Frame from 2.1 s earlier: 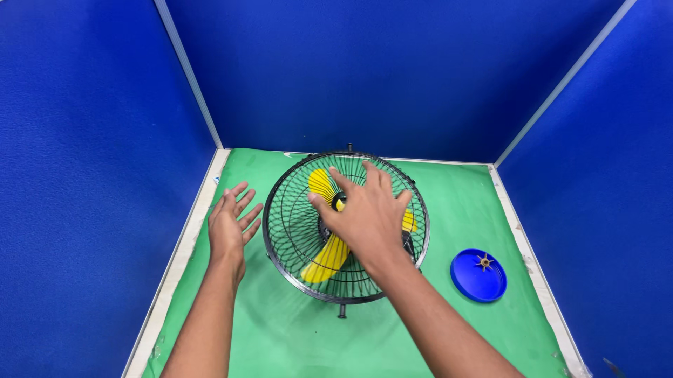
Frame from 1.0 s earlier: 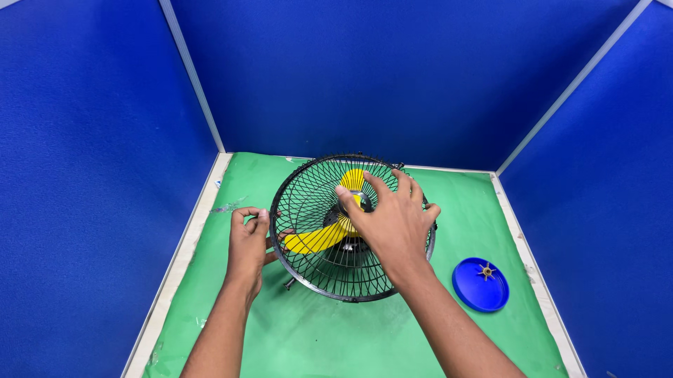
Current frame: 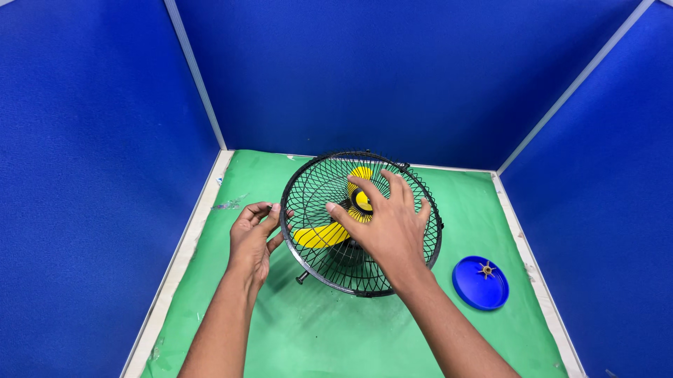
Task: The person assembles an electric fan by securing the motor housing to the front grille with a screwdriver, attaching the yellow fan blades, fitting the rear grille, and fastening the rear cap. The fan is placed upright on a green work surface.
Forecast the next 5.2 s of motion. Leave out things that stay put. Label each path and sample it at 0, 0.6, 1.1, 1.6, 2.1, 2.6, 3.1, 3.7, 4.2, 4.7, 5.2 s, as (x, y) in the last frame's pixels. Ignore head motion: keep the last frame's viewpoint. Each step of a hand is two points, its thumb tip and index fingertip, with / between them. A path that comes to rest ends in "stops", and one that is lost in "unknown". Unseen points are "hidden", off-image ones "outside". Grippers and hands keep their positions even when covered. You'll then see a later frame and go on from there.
black caged fan with yellow blades: (361, 223) (361, 215) (363, 213) (366, 220) (364, 227) (368, 222) (364, 224) (356, 224) (357, 221) (345, 218) (341, 193)
left hand: (278, 207)/(272, 207) (279, 208)/(282, 206) (282, 209)/(286, 208) (285, 207)/(288, 207) (280, 203)/(273, 202) (293, 196)/(291, 185) (280, 199)/(286, 192) (299, 194)/(287, 193) (361, 267)/(338, 227) (364, 256)/(334, 222) (340, 209)/(331, 202)
right hand: (329, 211)/(354, 182) (312, 236)/(328, 194) (319, 236)/(330, 201) (319, 237)/(335, 204) (323, 223)/(343, 200) (331, 210)/(338, 186) (349, 186)/(346, 170) (430, 194)/(410, 205) (432, 197)/(415, 205) (419, 188)/(423, 198) (406, 181)/(398, 149)

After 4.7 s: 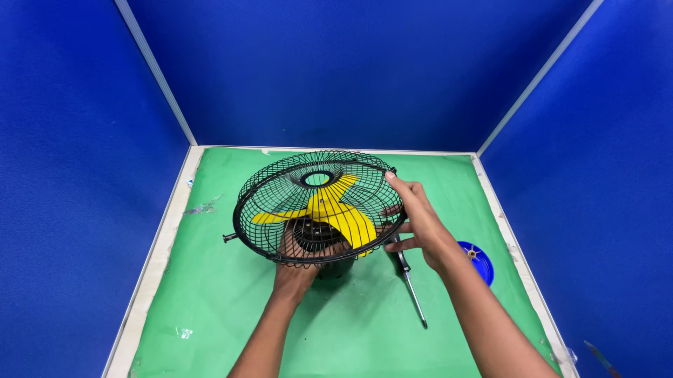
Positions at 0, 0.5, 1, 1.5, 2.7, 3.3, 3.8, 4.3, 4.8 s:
black caged fan with yellow blades: (320, 212) (310, 189) (341, 177) (320, 205) (315, 229) stops
small metal screw: hidden hidden hidden hidden hidden hidden (365, 171) (310, 180) (327, 166)
left hand: (342, 251)/(309, 217) (310, 206)/(302, 197) (266, 147)/(291, 174) (290, 174)/(290, 166) (315, 296)/(252, 263) (299, 289)/(244, 261) (337, 200)/(298, 162) (337, 203)/(296, 166) (344, 201)/(298, 164)
right hand: (393, 178)/(398, 187) (375, 173)/(368, 138) (416, 156)/(412, 147) (397, 211)/(375, 213) (432, 264)/(438, 263) (440, 266)/(442, 263) (375, 177)/(372, 170) (316, 181)/(312, 172) (330, 169)/(327, 164)

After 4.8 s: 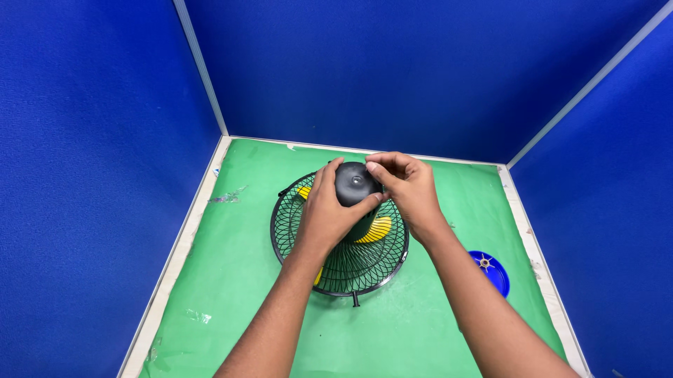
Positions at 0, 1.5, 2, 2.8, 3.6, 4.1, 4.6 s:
black-handled screwdriver: (451, 276) (451, 276) (451, 276) (451, 276) (444, 243) (437, 124) (421, 122)
small metal screw: (367, 162) (354, 175) (352, 175) hidden hidden (352, 178) (352, 178)
left hand: (382, 199)/(337, 157) (378, 194)/(343, 153) (378, 195)/(343, 153) (373, 195)/(343, 155) (359, 176)/(346, 158) (355, 181)/(342, 157) (350, 182)/(342, 159)
right hand: (370, 166)/(366, 160) (366, 175)/(361, 173) (361, 178)/(356, 171) (352, 179)/(359, 176) (443, 227)/(471, 211) (439, 110)/(478, 85) (422, 112)/(458, 81)

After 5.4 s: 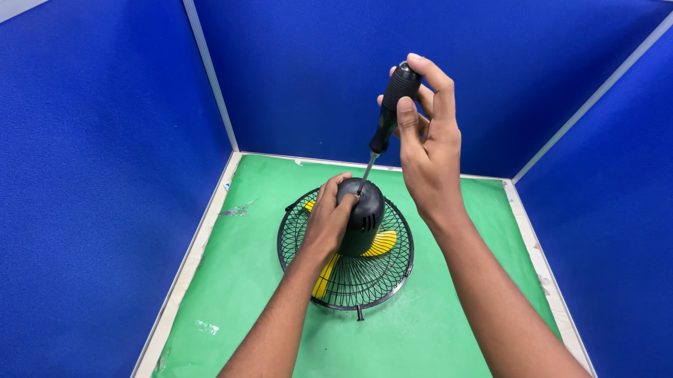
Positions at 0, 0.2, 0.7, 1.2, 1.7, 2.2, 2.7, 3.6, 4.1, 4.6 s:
black-handled screwdriver: (384, 129) (386, 132) (379, 137) (384, 140) (385, 141) (382, 138) (380, 138) (387, 143) (386, 147) (398, 139)
right hand: (394, 101)/(413, 61) (378, 101)/(406, 66) (400, 90)/(386, 64) (379, 92)/(384, 69) (401, 93)/(394, 65) (381, 100)/(388, 69) (380, 98)/(384, 74) (398, 101)/(397, 62) (382, 108)/(384, 76) (412, 103)/(418, 58)

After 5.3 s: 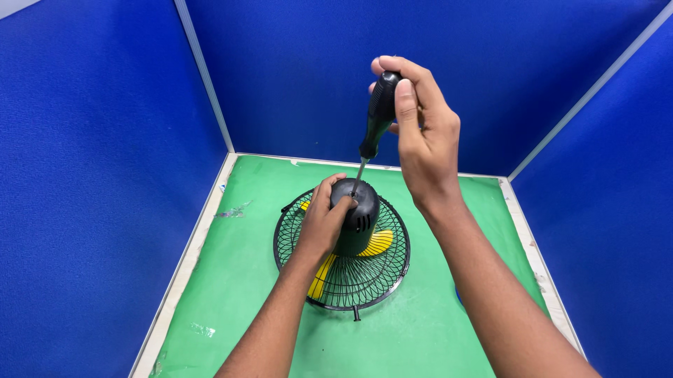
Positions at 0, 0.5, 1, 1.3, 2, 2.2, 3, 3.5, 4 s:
right hand: (403, 82)/(385, 67) (367, 94)/(372, 66) (389, 87)/(382, 48) (371, 90)/(374, 61) (365, 89)/(375, 60) (384, 83)/(373, 62) (384, 88)/(377, 61) (389, 87)/(387, 67) (377, 88)/(383, 64)

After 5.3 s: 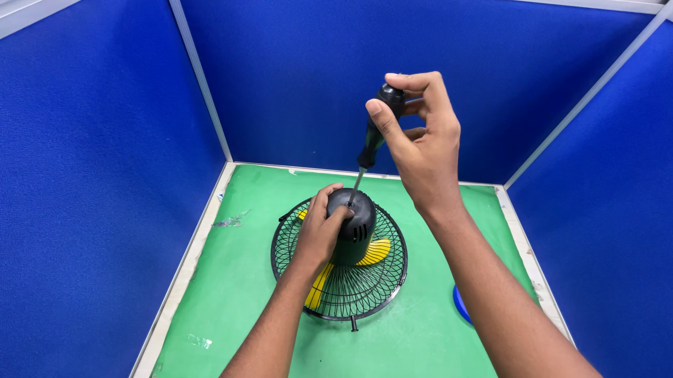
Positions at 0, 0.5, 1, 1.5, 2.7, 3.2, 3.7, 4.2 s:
black caged fan with yellow blades: (341, 249) (341, 249) (341, 249) (341, 249) (341, 249) (343, 244) (345, 235) (351, 206)
black-handled screwdriver: (371, 145) (372, 143) (374, 140) (427, 155) (511, 306) (513, 314) stops
small metal screw: (349, 206) (350, 205) (350, 203) hidden (350, 201) (350, 201) (350, 180) hidden
left hand: (349, 211)/(340, 185) (344, 206)/(340, 186) (343, 202)/(340, 184) (347, 203)/(337, 186) (288, 223)/(282, 198) (285, 298)/(291, 229) (293, 292)/(294, 224) (305, 265)/(300, 201)
right hand: (369, 102)/(390, 81) (362, 102)/(394, 84) (369, 105)/(401, 81) (474, 117)/(494, 113) (496, 261)/(499, 234) (390, 303)/(388, 238) (410, 278)/(383, 223) (418, 236)/(398, 197)

